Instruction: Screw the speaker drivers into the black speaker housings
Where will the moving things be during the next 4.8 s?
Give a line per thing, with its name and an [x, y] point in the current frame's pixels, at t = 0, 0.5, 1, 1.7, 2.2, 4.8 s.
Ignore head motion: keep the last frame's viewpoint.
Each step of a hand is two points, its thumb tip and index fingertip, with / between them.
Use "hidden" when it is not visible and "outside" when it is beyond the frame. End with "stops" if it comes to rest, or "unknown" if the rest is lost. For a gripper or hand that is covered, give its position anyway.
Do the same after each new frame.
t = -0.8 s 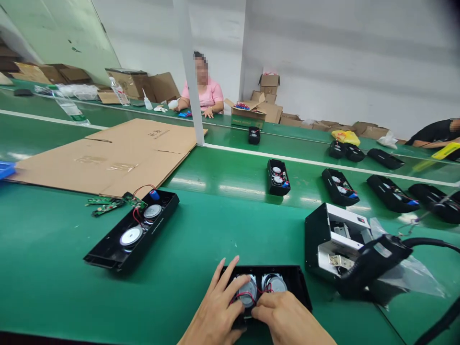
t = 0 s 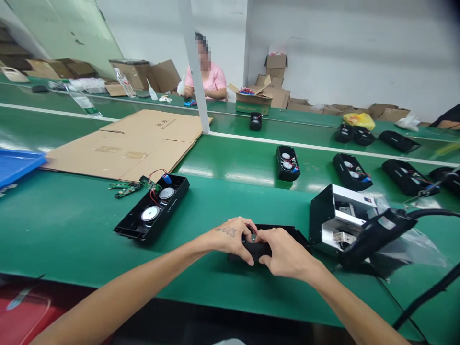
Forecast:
black speaker housing with two drivers: [266, 245] [267, 247] [271, 248] [266, 259] [274, 256] [272, 258]
black corded electric screwdriver: [374, 239] [374, 239] [374, 239] [394, 249] [423, 233] hidden
left hand: [253, 269]/[244, 253] [253, 266]/[246, 255] [256, 274]/[247, 263] [252, 280]/[246, 273] [263, 279]/[257, 271] [260, 276]/[262, 273]
right hand: [264, 261]/[259, 253] [260, 264]/[258, 255] [262, 266]/[253, 254] [363, 237]/[373, 241] [364, 221]/[380, 229] unknown

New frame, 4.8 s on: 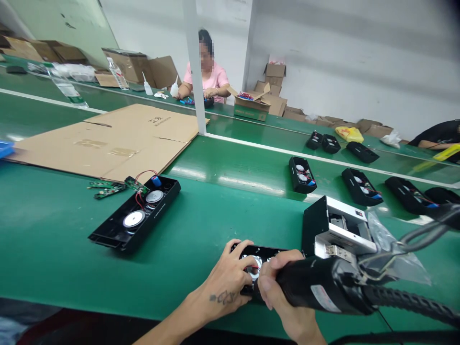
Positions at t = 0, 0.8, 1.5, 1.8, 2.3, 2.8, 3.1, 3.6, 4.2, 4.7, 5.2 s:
black speaker housing with two drivers: [264, 270] [265, 273] [267, 273] [268, 275] [271, 260] [265, 258] [267, 258] [268, 258] [269, 258] [271, 272] [271, 275]
black corded electric screwdriver: hidden [290, 266] [294, 271] [287, 280] [423, 302] [367, 255] stops
left hand: [251, 291]/[253, 288] [251, 291]/[257, 291] [253, 289]/[260, 287] [253, 290]/[268, 270] [255, 281]/[249, 266] [258, 280]/[251, 266] [258, 278]/[250, 265] [257, 274]/[251, 260] [254, 276]/[246, 263] [260, 289]/[274, 282] [269, 290]/[273, 294]

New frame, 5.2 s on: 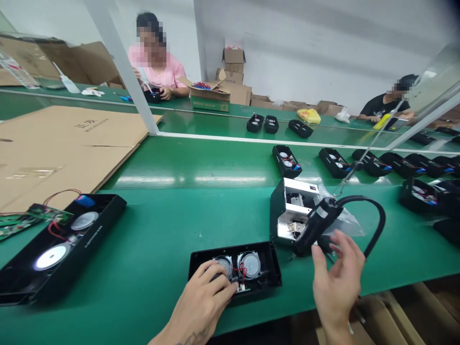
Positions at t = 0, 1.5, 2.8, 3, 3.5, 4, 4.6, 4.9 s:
black corded electric screwdriver: [316, 226] [346, 299] [337, 301] [338, 301] [332, 308] [332, 310] [335, 297] [323, 294]
left hand: [233, 288]/[239, 291] [245, 291]/[233, 293] [242, 291]/[242, 283] [240, 289]/[240, 288] stops
right hand: [314, 246]/[327, 234] [295, 279]/[302, 262] [293, 290]/[304, 272] [289, 286]/[299, 269] [283, 297]/[296, 278] [279, 296]/[289, 279] [288, 278]/[298, 262] [278, 275]/[287, 264]

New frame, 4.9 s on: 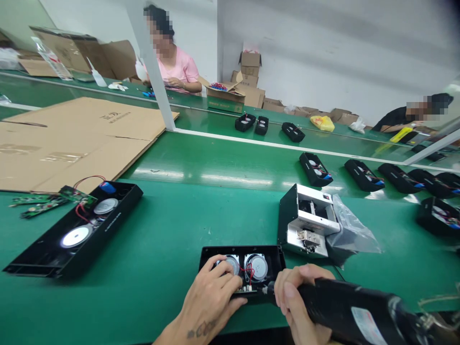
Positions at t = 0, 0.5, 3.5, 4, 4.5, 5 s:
black speaker housing with two drivers: [242, 271] [241, 263] [255, 160] stops
black speaker housing with two drivers: [79, 231] [79, 231] hidden hidden [236, 280] [241, 281]
black corded electric screwdriver: [341, 307] [302, 290] hidden [327, 238] stops
left hand: [249, 289]/[239, 292] [248, 288]/[239, 293] [197, 253]/[205, 240] [169, 266]/[178, 263] [182, 277]/[195, 264] [215, 295]/[213, 290]
right hand: [293, 282]/[303, 272] [280, 288]/[290, 285] unknown

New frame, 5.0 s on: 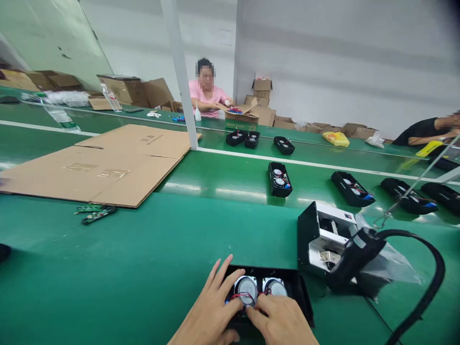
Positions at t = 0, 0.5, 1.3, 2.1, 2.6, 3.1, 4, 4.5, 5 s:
black speaker housing with two drivers: [264, 299] [265, 299] [261, 277] [265, 278] [262, 299] [260, 292] stops
black corded electric screwdriver: [354, 258] [354, 258] [354, 258] [354, 258] [357, 258] [451, 283] outside [382, 327] [396, 338]
left hand: [236, 314]/[234, 307] [237, 319]/[242, 316] [254, 295]/[237, 278] [255, 299]/[237, 288] [248, 329]/[240, 318] [250, 322]/[239, 311] [250, 325]/[243, 313] stops
right hand: [251, 306]/[249, 313] [269, 328]/[249, 326] [256, 291]/[258, 280] [255, 298]/[248, 290] [348, 256]/[357, 250] [384, 253]/[401, 259] [366, 320]/[374, 294] [321, 301]/[331, 282] [327, 303]/[338, 288]

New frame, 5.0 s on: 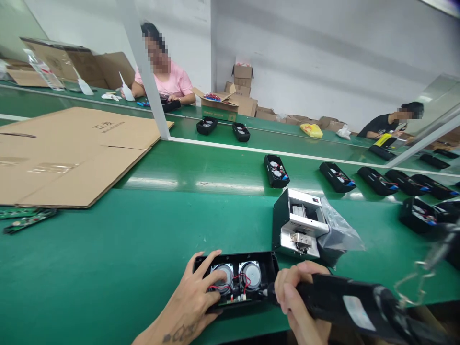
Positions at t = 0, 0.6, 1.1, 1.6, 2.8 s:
black corded electric screwdriver: [341, 302] [370, 250] [365, 286] [346, 306] hidden
right hand: [289, 281]/[299, 267] [331, 227]/[347, 233] [335, 274]/[334, 257] [304, 287]/[307, 280] unknown

